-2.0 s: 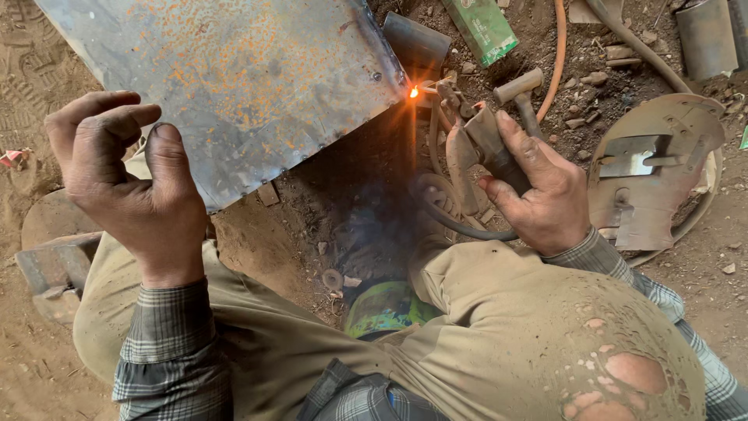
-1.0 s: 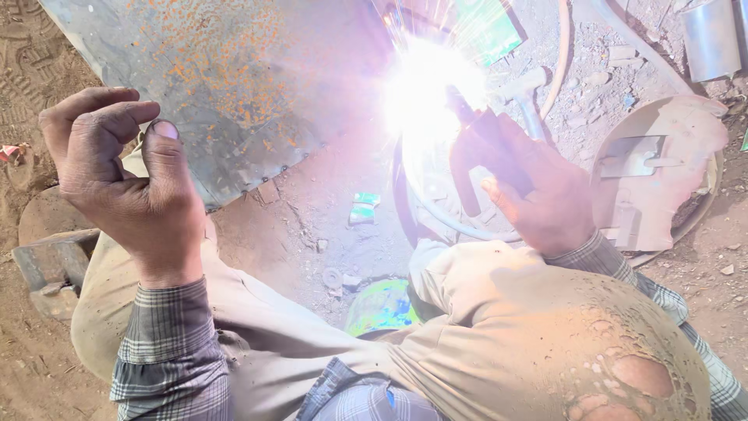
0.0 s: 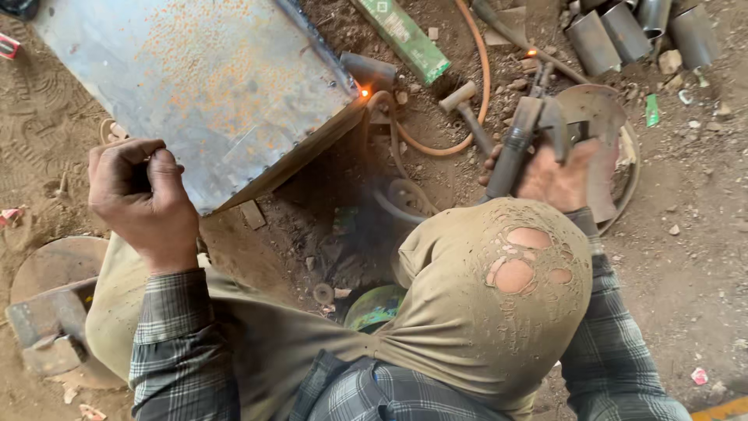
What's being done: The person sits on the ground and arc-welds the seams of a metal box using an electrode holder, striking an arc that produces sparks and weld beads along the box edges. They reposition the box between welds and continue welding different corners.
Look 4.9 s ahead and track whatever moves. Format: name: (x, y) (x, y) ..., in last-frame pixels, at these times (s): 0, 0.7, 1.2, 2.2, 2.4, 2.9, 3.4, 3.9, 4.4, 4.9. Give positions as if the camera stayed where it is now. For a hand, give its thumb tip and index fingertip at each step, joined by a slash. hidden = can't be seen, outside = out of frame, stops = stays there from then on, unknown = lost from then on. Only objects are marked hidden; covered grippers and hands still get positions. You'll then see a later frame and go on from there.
electrode holder with cable: (524, 131) (484, 145) (468, 161) (468, 161) (468, 161) (468, 161) (461, 173) (460, 170) (510, 140) (389, 119)
long welding electrode rod: hidden hidden hidden (440, 64) (435, 51) (445, 107) outside outside outside outside
left hand: (158, 156)/(164, 153) (150, 158)/(153, 158) (166, 188)/(165, 188) (198, 173)/(191, 155) (226, 165)/(222, 153) (465, 145)/(465, 134) (180, 176)/(191, 167) (104, 183)/(101, 172) (220, 128)/(220, 110) outside
right hand: (591, 148)/(516, 125) (458, 156)/(487, 125) (442, 81)/(446, 80) (441, 88)/(467, 97) (456, 87)/(468, 88) (460, 203)/(457, 193) (430, 158)/(465, 147) (435, 173)/(437, 168) (536, 156)/(479, 127) (402, 191)/(347, 114)

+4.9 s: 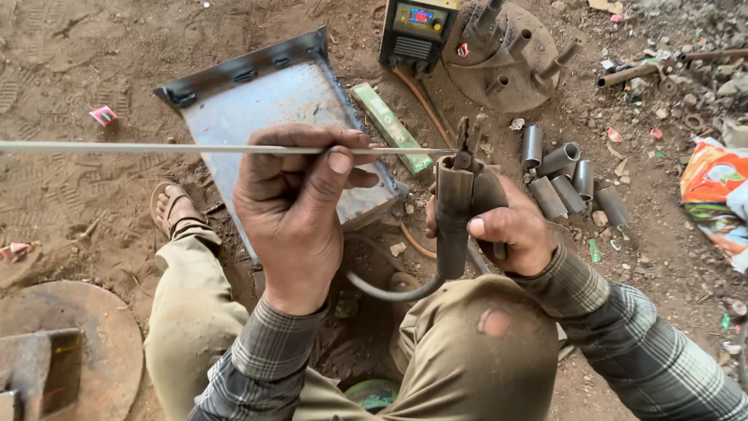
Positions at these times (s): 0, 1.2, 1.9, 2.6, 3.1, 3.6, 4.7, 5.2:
electrode holder with cable: (459, 196) (355, 370) (376, 175) (314, 188) (321, 164) (304, 149) (327, 180) (307, 186)
long welding electrode rod: (222, 149) outside (245, 108) (201, 141) (208, 125) (190, 120) (203, 131) (194, 141)
left hand: (338, 156)/(325, 144) outside (361, 320)/(357, 312) (352, 325)/(357, 320) (354, 327)/(358, 323) (357, 325)/(362, 322) (360, 327)/(366, 328) (358, 327)/(362, 330)
right hand: (479, 226)/(434, 190) (390, 413)/(360, 359) (374, 220)/(370, 154) (317, 217)/(292, 164) (320, 205)/(312, 147) (306, 194)/(294, 132) (330, 216)/(315, 159) (311, 216)/(291, 165)

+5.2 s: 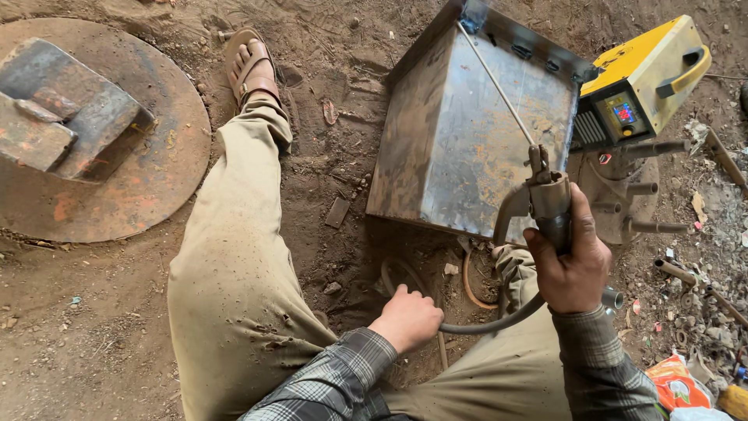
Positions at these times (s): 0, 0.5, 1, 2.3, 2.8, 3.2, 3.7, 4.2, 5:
electrode holder with cable: (547, 203) (543, 202) (540, 201) (539, 200) (538, 199) (538, 199) (678, 319) (647, 352) (544, 294)
long welding electrode rod: (497, 84) (497, 83) (496, 85) (496, 86) (495, 85) (495, 85) (665, 157) (716, 271) (622, 228)
left hand: (434, 325)/(429, 328) (432, 325)/(428, 327) (432, 326)/(427, 328) (431, 326)/(426, 329) (430, 326)/(425, 328) (430, 326)/(425, 330) (437, 322)/(439, 315) (448, 257)/(447, 244) (369, 108)/(354, 94)
right hand: (531, 230)/(575, 185) (529, 227)/(571, 182) (526, 227)/(568, 182) (524, 226)/(569, 183) (526, 224)/(568, 180) (525, 223)/(565, 179) (634, 329)/(652, 320) (622, 348)/(617, 339) (543, 268)/(542, 268)

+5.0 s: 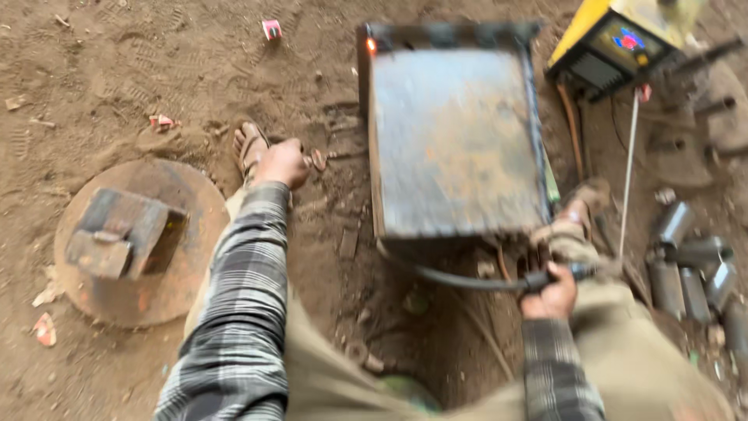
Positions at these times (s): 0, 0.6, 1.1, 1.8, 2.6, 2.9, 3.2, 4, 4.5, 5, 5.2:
rusty sheet-metal box: (453, 134) (462, 145) (468, 143) (427, 144) (438, 168) (447, 173) (444, 162) (440, 164) (434, 159) stops
electrode holder with cable: (563, 274) hidden hidden (606, 196) (662, 247) (664, 242) (681, 257) (539, 229) (518, 223) (482, 238) (453, 254)
long welding electrode rod: (629, 175) (559, 139) (601, 136) hidden hidden hidden hidden (473, 116) (443, 122) (417, 133) (396, 155)
left hand: (316, 151)/(304, 144) (373, 69)/(380, 56) (357, 66)/(369, 65) (329, 77)/(331, 91) (327, 116)/(325, 125) (332, 120)/(328, 137) (351, 101)/(338, 119) (312, 165)/(305, 165) (313, 170)/(318, 169) (320, 158)/(312, 165) (315, 155)/(304, 164)
right hand: (553, 245)/(554, 245) (526, 224)/(518, 223) (520, 236)/(513, 234) (583, 185)/(588, 183) (622, 235)/(640, 241) (622, 231)/(639, 237) (637, 262)/(659, 257) (511, 258)/(530, 219) (489, 258)/(516, 212) (467, 265)/(495, 217) (450, 280)/(476, 228)

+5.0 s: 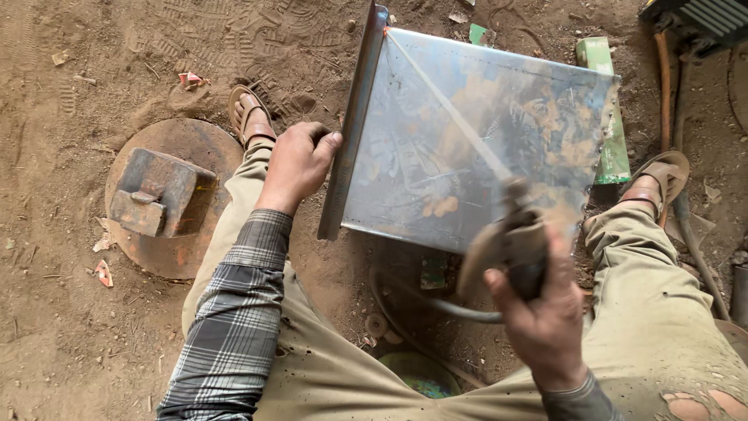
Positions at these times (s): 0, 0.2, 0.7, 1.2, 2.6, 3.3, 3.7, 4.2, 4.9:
electrode holder with cable: (517, 243) (477, 260) (541, 233) (528, 231) stops
long welding electrode rod: (450, 108) (421, 137) (472, 92) (461, 99) (460, 103) stops
right hand: (495, 272)/(536, 219) (471, 288)/(509, 233) (504, 272)/(546, 222) (496, 270)/(533, 219) (494, 271)/(531, 221) stops

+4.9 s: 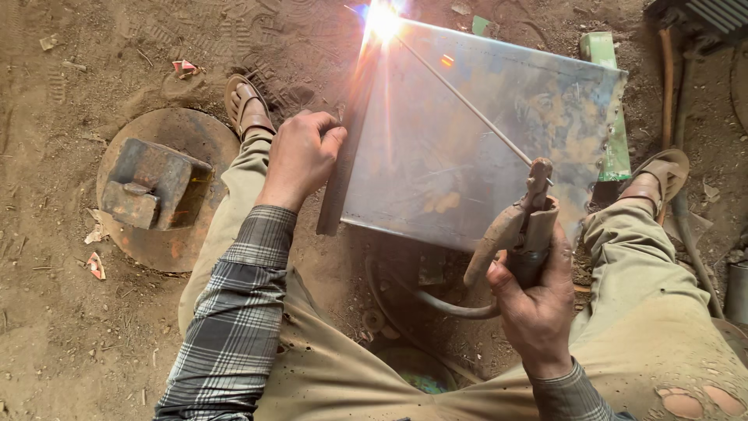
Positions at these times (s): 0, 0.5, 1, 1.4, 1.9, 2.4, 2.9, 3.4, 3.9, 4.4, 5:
electrode holder with cable: (529, 226) (529, 226) (528, 225) (528, 224) (565, 247) (554, 274) (544, 283) (549, 280) (537, 276) (533, 272) (531, 270)
long welding electrode rod: (463, 99) (462, 100) (462, 100) (462, 101) (516, 88) (480, 137) (467, 149) (470, 145) (460, 144) stops
left hand: (342, 129)/(337, 127) (341, 130)/(337, 129) (340, 130)/(338, 128) (341, 129)/(339, 128) (342, 128)/(338, 125) (344, 131)/(346, 137) (346, 128)/(350, 133) (346, 105)/(365, 131) (308, 73)/(308, 87) (286, 71)/(281, 87) (275, 64)/(262, 96)
right hand: (492, 265)/(535, 214) (493, 265)/(530, 215) (491, 264)/(533, 213) (491, 264)/(531, 212) (517, 274)/(549, 232) (517, 306)/(543, 267) (509, 314)/(540, 271) (512, 312)/(537, 272) (502, 310)/(531, 266) (498, 309)/(527, 259) (497, 308)/(523, 261)

